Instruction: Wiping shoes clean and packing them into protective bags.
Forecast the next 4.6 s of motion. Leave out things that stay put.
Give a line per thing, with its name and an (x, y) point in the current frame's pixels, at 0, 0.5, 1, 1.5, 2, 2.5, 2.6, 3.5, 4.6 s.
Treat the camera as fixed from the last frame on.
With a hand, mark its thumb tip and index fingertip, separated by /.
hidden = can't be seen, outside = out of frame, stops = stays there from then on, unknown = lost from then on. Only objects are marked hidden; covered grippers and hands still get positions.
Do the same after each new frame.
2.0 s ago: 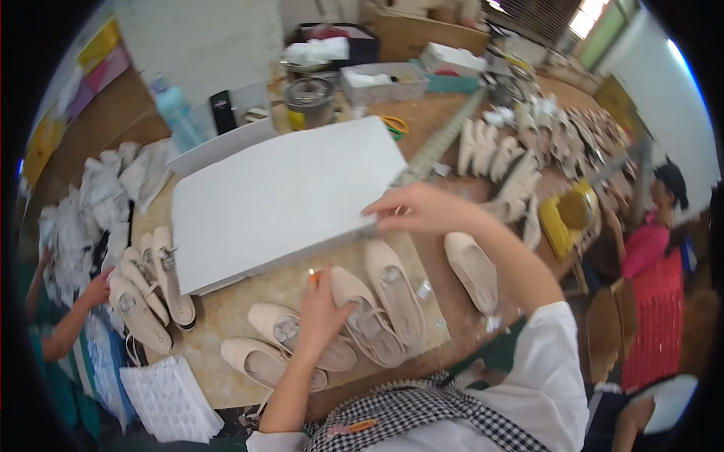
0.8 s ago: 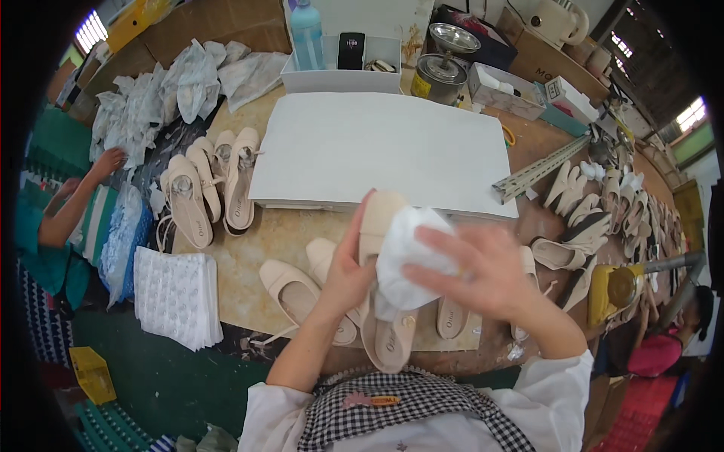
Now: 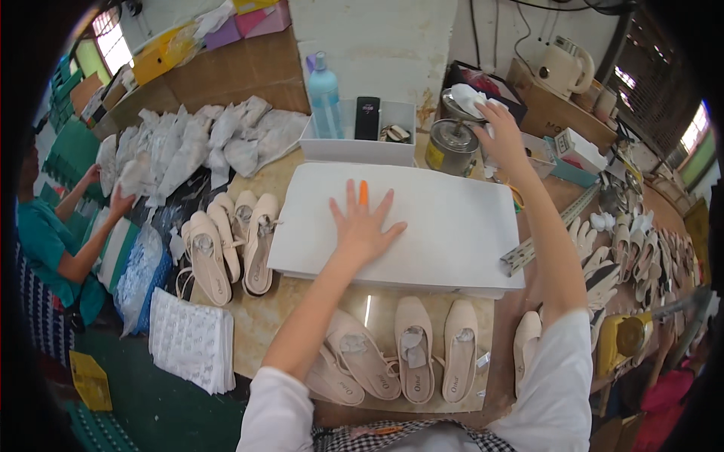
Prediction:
beige slingback shoe: (331, 379) (331, 379) (331, 379) (310, 359) (328, 337) (188, 211) (195, 214) (205, 232) (205, 232)
beige slingback shoe: (414, 348) (414, 348) (414, 348) (414, 348) (425, 342) (256, 220) (248, 237) (260, 231) (260, 231)
beige slingback shoe: (459, 350) (459, 350) (459, 350) (459, 350) (459, 340) (270, 236) (275, 260) hidden hidden
white stuffing paper: (396, 226) (437, 334) (357, 349) (321, 351) (337, 328) hidden hidden hidden hidden
left hand: (398, 232)/(390, 192) (437, 411)/(435, 408) (343, 393)/(339, 377) (370, 400)/(359, 388) (368, 358)/(354, 355) (199, 240)/(192, 245) (199, 238)/(186, 238) (389, 350)/(378, 313) (390, 345)/(389, 320)
right hand: (482, 132)/(482, 109) (443, 380)/(424, 367) (353, 368)/(341, 341) (315, 360)/(305, 338) (439, 362)/(450, 345) (239, 300)/(244, 282) (251, 328)/(244, 299) (574, 345)/(589, 337) (484, 332)/(483, 337)

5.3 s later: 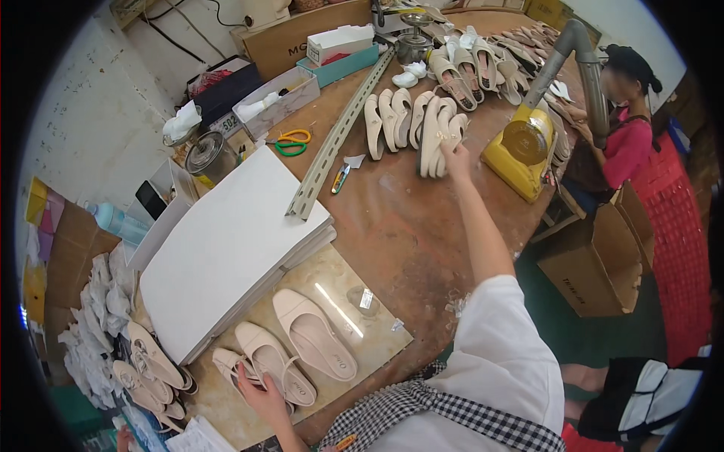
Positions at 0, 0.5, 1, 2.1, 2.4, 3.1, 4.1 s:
beige slingback shoe: (243, 377) (257, 389) (252, 393) stops
beige slingback shoe: (450, 138) (410, 204) (328, 324) (330, 318) (352, 321) (302, 336) (310, 315)
white stuffing paper: (226, 249) (226, 249) (220, 278) (333, 306) (322, 312) (283, 331) (283, 331)
white stuffing paper: hidden hidden hidden (204, 289) (204, 289) (281, 383) (268, 342)
left hand: (263, 381)/(238, 367) (237, 371)/(217, 357) (236, 303)/(227, 299) (391, 358)/(373, 340) (328, 302)/(314, 288) (281, 361)/(261, 342) (239, 287)/(226, 269)
right hand: (437, 144)/(441, 143) (411, 257)/(395, 240) (346, 343)/(329, 319) (334, 320)/(314, 299) (330, 296)/(319, 271) (312, 359)/(293, 322) (308, 329)/(293, 309)

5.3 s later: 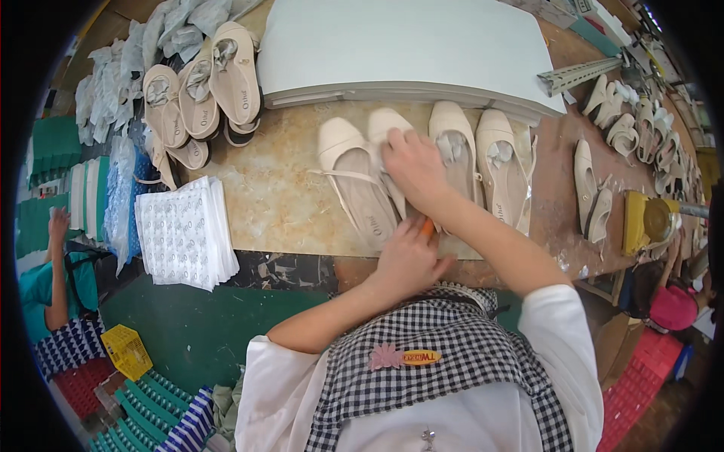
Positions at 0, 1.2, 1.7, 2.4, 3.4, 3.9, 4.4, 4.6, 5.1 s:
beige slingback shoe: (356, 183) (356, 183) (356, 183) (346, 174) (348, 175) (358, 150) (151, 114) (168, 101) (168, 101)
beige slingback shoe: (455, 158) (455, 158) (455, 158) (455, 158) (455, 158) (441, 173) (190, 83) (206, 80) (206, 80)
beige slingback shoe: (500, 167) (500, 167) (500, 167) (500, 167) (500, 167) (486, 171) (225, 77) (239, 79) (239, 79)
white stuffing paper: (500, 155) (500, 155) (500, 155) (500, 155) (500, 155) (488, 173) hidden hidden hidden
white stuffing paper: (402, 45) (402, 37) (488, 286) (350, 164) (343, 159) (355, 149) hidden hidden hidden
left hand: (449, 256)/(434, 232) (404, 47)/(401, 27) (473, 236)/(484, 225) (409, 246)/(396, 231) (400, 239)/(387, 226) (386, 191)/(369, 157) (137, 161)/(136, 156) (140, 166)/(133, 165) (313, 146)/(313, 114)
right hand: (403, 170)/(394, 150) (488, 193)/(493, 152) (474, 218)/(454, 196) (355, 176)/(339, 164) (342, 149)/(336, 117) (463, 193)/(465, 168) (178, 161)/(173, 135) (447, 95)/(441, 72) (609, 126)/(619, 132)

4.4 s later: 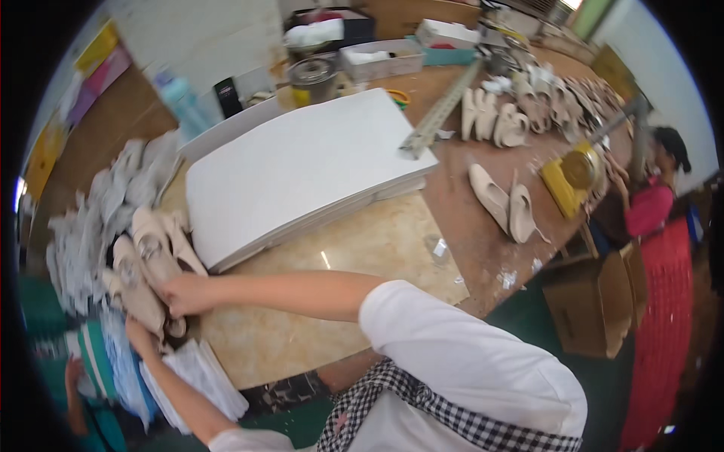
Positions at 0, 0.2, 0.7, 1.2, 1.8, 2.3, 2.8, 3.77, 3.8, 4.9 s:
beige slingback shoe: (136, 285) (148, 275) stops
beige slingback shoe: hidden hidden (522, 133) (340, 283) (291, 315) (306, 314) stops
beige slingback shoe: hidden hidden (534, 130) (380, 302) (340, 297) stops
beige slingback shoe: (490, 197) (490, 197) (490, 197) (490, 197) (477, 225) (378, 280) (378, 280) (378, 280) (378, 280) (365, 271)
beige slingback shoe: (520, 212) (520, 212) (520, 212) (520, 212) (492, 207) (406, 262) (400, 252) (432, 259) stops
white stuffing paper: (300, 169) (300, 169) (300, 169) (300, 169) (300, 169) (309, 167) (413, 285) (429, 249) stops
white stuffing paper: hidden hidden hidden hidden hidden hidden (314, 170) (314, 170) (314, 170) (372, 273)
left hand: (131, 320)/(128, 315) (136, 325)/(129, 324) (266, 291)/(257, 268) (350, 297)/(332, 274) (307, 322)/(299, 317) (307, 171)/(296, 156) (417, 283)/(406, 260) (412, 236)/(395, 218) (381, 215)/(364, 197) (420, 321)/(411, 304)
right hand: (172, 323)/(160, 301) (345, 213)/(333, 197) (509, 133)/(520, 131) (542, 222)/(550, 214) (491, 223)/(493, 218) (432, 276)/(429, 247) (432, 294)/(425, 256) (423, 234)/(423, 209) (428, 237)/(428, 211) (380, 272)/(369, 259)

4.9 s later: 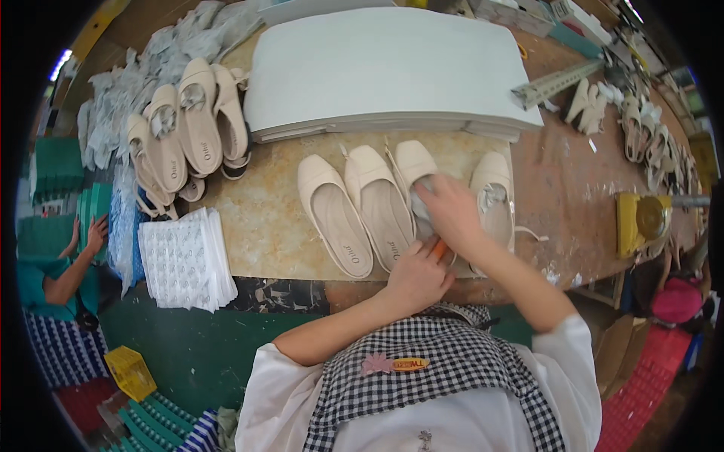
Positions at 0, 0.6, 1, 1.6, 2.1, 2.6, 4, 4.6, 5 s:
beige slingback shoe: (335, 216) (335, 216) (335, 216) (335, 216) (335, 216) (335, 216) (335, 216) (322, 209) (297, 216)
beige slingback shoe: (380, 206) (380, 206) (380, 206) (380, 206) (358, 197) (362, 181) (330, 192) stops
white stuffing paper: (423, 199) (418, 177) (418, 177) (418, 177) (418, 177) (418, 177) (418, 177) hidden hidden
white stuffing paper: (385, 68) (385, 68) (459, 215) (402, 225) (369, 191) hidden hidden hidden hidden
white stuffing paper: hidden hidden (379, 66) (379, 66) (379, 66) (379, 66) (376, 190) (347, 193) (328, 206)
left hand: (451, 272)/(448, 249) (426, 121)/(417, 89) (484, 222)/(477, 221) (409, 258)/(408, 237) (419, 270)/(411, 252) (413, 215)/(398, 208) (334, 228)/(335, 205) (401, 267)/(383, 242) (235, 265)/(212, 252)
right hand: (428, 202)/(421, 184) (445, 196)/(445, 164) (498, 203)/(487, 187) (407, 208)/(399, 187) (363, 187)/(364, 150) (364, 174)/(362, 138) (367, 234)/(358, 190) (333, 191)/(314, 166) (335, 208)/(321, 187)

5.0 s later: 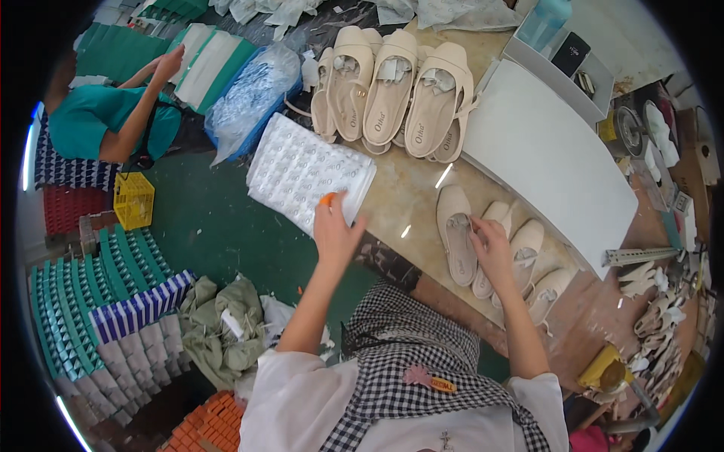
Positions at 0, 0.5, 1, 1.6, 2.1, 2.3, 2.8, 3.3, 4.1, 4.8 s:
beige slingback shoe: (350, 85) (350, 85) (350, 85) (350, 85) (350, 85) (350, 85) (350, 85) (350, 85) (369, 200) hidden
beige slingback shoe: (436, 99) (436, 99) (436, 99) (436, 99) (346, 198) (316, 215) (334, 179) outside hidden hidden
beige slingback shoe: (457, 235) (439, 215) stops
white printed shoe bag: (310, 175) (310, 174) (298, 175) (282, 168) (272, 159) (262, 156) (288, 157) outside hidden hidden
white printed shoe bag: hidden hidden hidden hidden hidden hidden (234, 157) (217, 160) (274, 146) hidden
white printed shoe bag: hidden hidden hidden hidden hidden hidden hidden (242, 162) (242, 162) (246, 131)
left hand: (370, 219)/(357, 196) (357, 200)/(347, 195) (333, 186)/(332, 191) (273, 158)/(273, 166) (298, 159)/(297, 159) (289, 165)/(291, 160) (320, 240)/(327, 221) (180, 146)/(187, 155) (291, 144)/(289, 145) (243, 123)/(245, 126)
right hand: (471, 237)/(473, 218) (453, 279)/(454, 264) (370, 270)/(373, 253) (413, 166)/(419, 163) (408, 218)/(384, 183) (366, 240)/(340, 208) (375, 222)/(371, 209) (223, 22)/(229, 20) (412, 197)/(409, 184) (373, 120)/(379, 111)

